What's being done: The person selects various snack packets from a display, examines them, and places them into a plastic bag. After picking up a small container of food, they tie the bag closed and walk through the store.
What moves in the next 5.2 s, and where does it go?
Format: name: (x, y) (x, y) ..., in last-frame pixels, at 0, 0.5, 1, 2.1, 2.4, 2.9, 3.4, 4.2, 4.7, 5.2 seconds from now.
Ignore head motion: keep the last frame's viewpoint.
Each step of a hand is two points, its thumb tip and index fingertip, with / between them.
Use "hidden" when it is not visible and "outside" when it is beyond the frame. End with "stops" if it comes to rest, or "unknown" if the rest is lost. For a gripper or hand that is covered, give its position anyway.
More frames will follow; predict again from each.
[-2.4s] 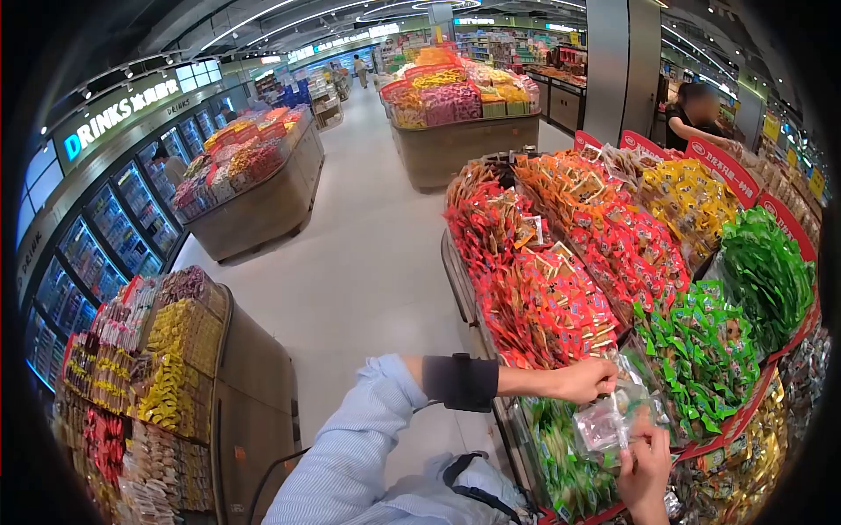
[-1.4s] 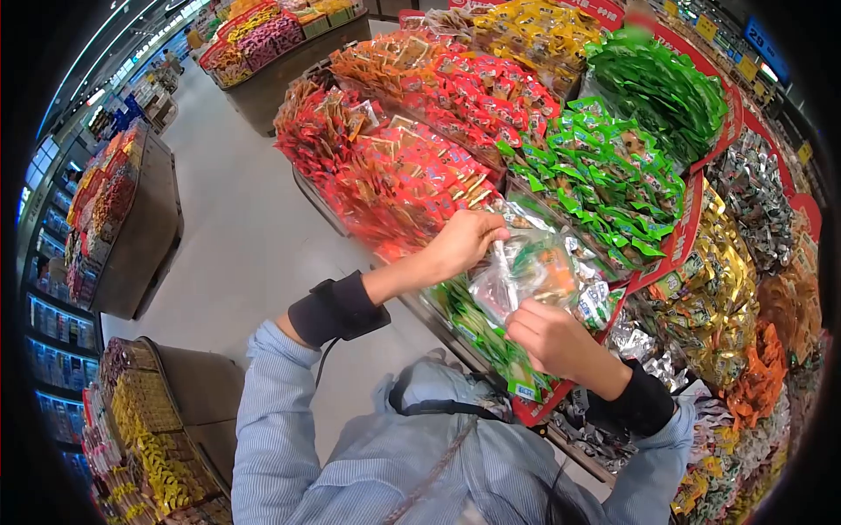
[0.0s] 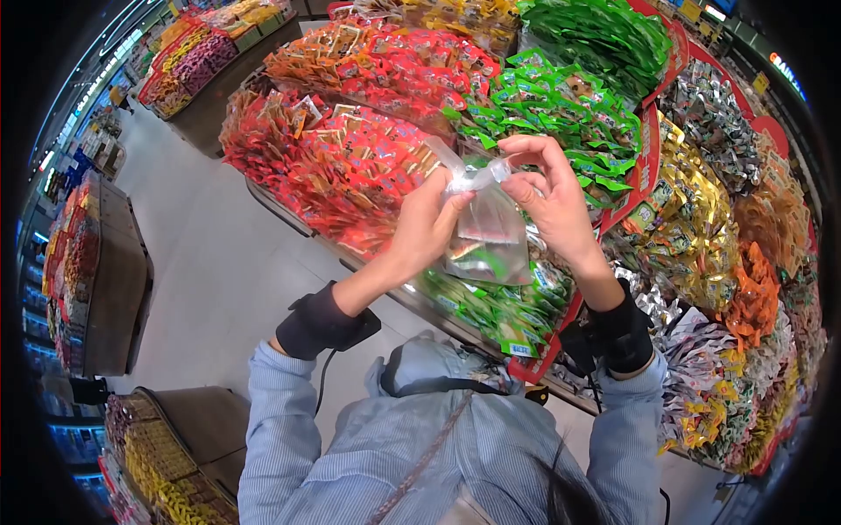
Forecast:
clear plastic bag of snack packets: (486, 230) (489, 263) (513, 248) (481, 207) (475, 203) (476, 218) (474, 225) (488, 226) (487, 215) (475, 213)
left hand: (470, 194)/(465, 188) (508, 249)/(480, 243) (448, 204)/(461, 180) (407, 167)/(473, 180) (407, 163)/(471, 173) (401, 188)/(463, 197) (406, 194)/(458, 206) (422, 199)/(463, 210) (423, 189)/(468, 195) unknown
right hand: (505, 183)/(507, 153) (487, 263)/(497, 247) (558, 224)/(549, 242) (526, 192)/(503, 150) (508, 174)/(501, 151) (540, 167)/(532, 177) (535, 167)/(530, 185) (554, 175)/(547, 185) (558, 160)/(550, 169) (543, 164)/(536, 171)

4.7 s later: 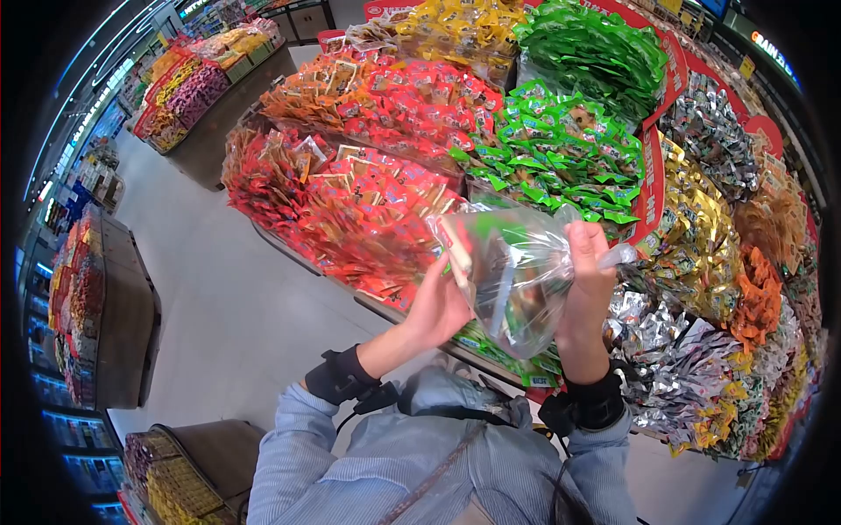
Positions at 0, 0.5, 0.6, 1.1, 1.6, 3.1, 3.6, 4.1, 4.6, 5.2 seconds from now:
clear plastic bag of snack packets: (510, 276) (500, 279) (497, 279) (476, 264) (417, 284) (470, 241) (479, 245) (469, 255) (507, 255) (519, 258)
right hand: (577, 227)/(569, 233) (562, 229)/(555, 234) (558, 227)/(552, 233) (510, 197)/(509, 205) (424, 219)/(430, 228) (505, 167)/(505, 177) (466, 213)/(475, 216) (460, 251)/(460, 238) (481, 273)/(478, 250) (513, 282)/(524, 267)

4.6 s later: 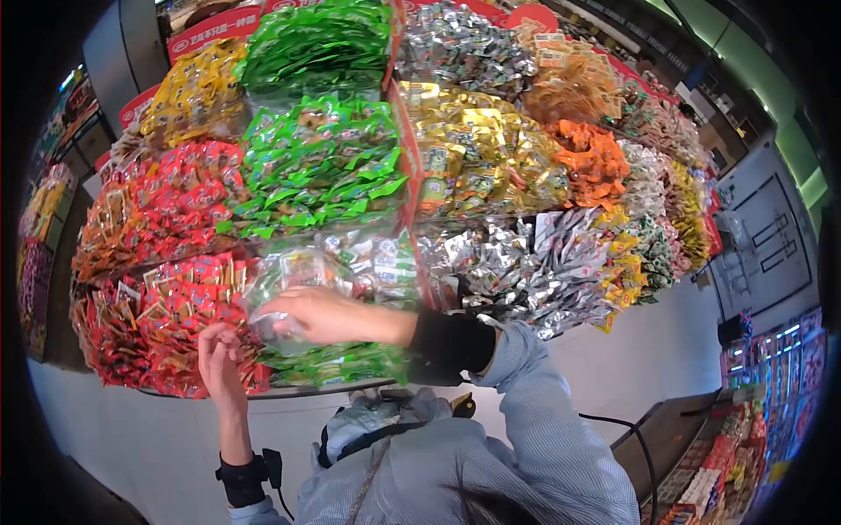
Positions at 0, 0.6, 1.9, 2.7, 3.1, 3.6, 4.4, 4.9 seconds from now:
clear plastic bag of snack packets: (292, 299) (297, 295) (286, 288) (303, 261) (382, 298) (586, 372) (565, 456) (535, 457)
left hand: (219, 344)/(222, 328) (271, 313)/(274, 310) (238, 309)/(239, 317) (235, 343)/(228, 324) (260, 338)/(255, 321) (284, 330)/(279, 314) (409, 400)/(409, 389) (437, 405)/(436, 400)
right hand: (280, 330)/(267, 311) (307, 322)/(304, 303) (272, 332)/(277, 311) (322, 208)/(323, 224) (468, 252)/(451, 258) (657, 381)/(646, 369) (605, 454)/(597, 449) (573, 454)/(564, 444)

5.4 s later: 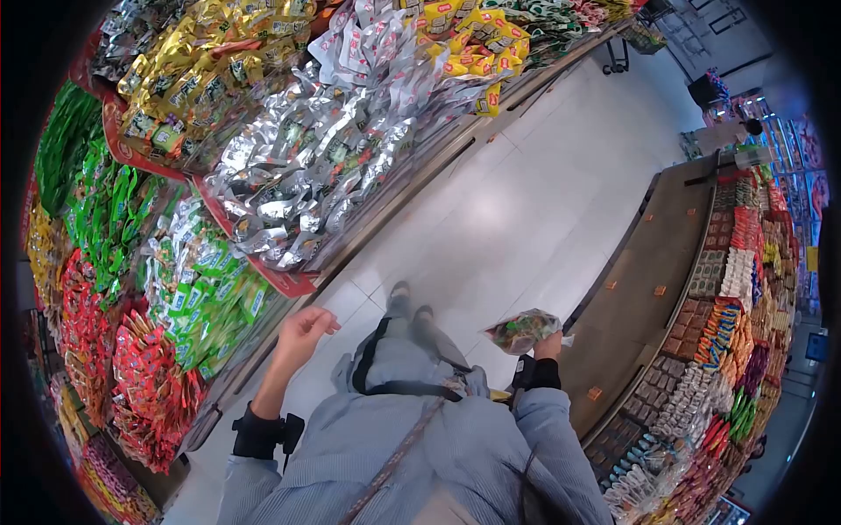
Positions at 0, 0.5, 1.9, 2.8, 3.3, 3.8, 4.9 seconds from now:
clear plastic bag of snack packets: (524, 331) (540, 338) (597, 15) outside stops
left hand: (327, 313)/(331, 316) (441, 213)/(445, 209) (430, 242)/(432, 241) (481, 202)/(480, 193) (497, 187)/(506, 173) (512, 177)/(516, 163) (476, 206)/(475, 209)
right hand: (547, 326)/(550, 326) (556, 340)/(571, 335) outside outside (559, 59)/(556, 65) (546, 79)/(542, 86) (520, 117)/(518, 126)

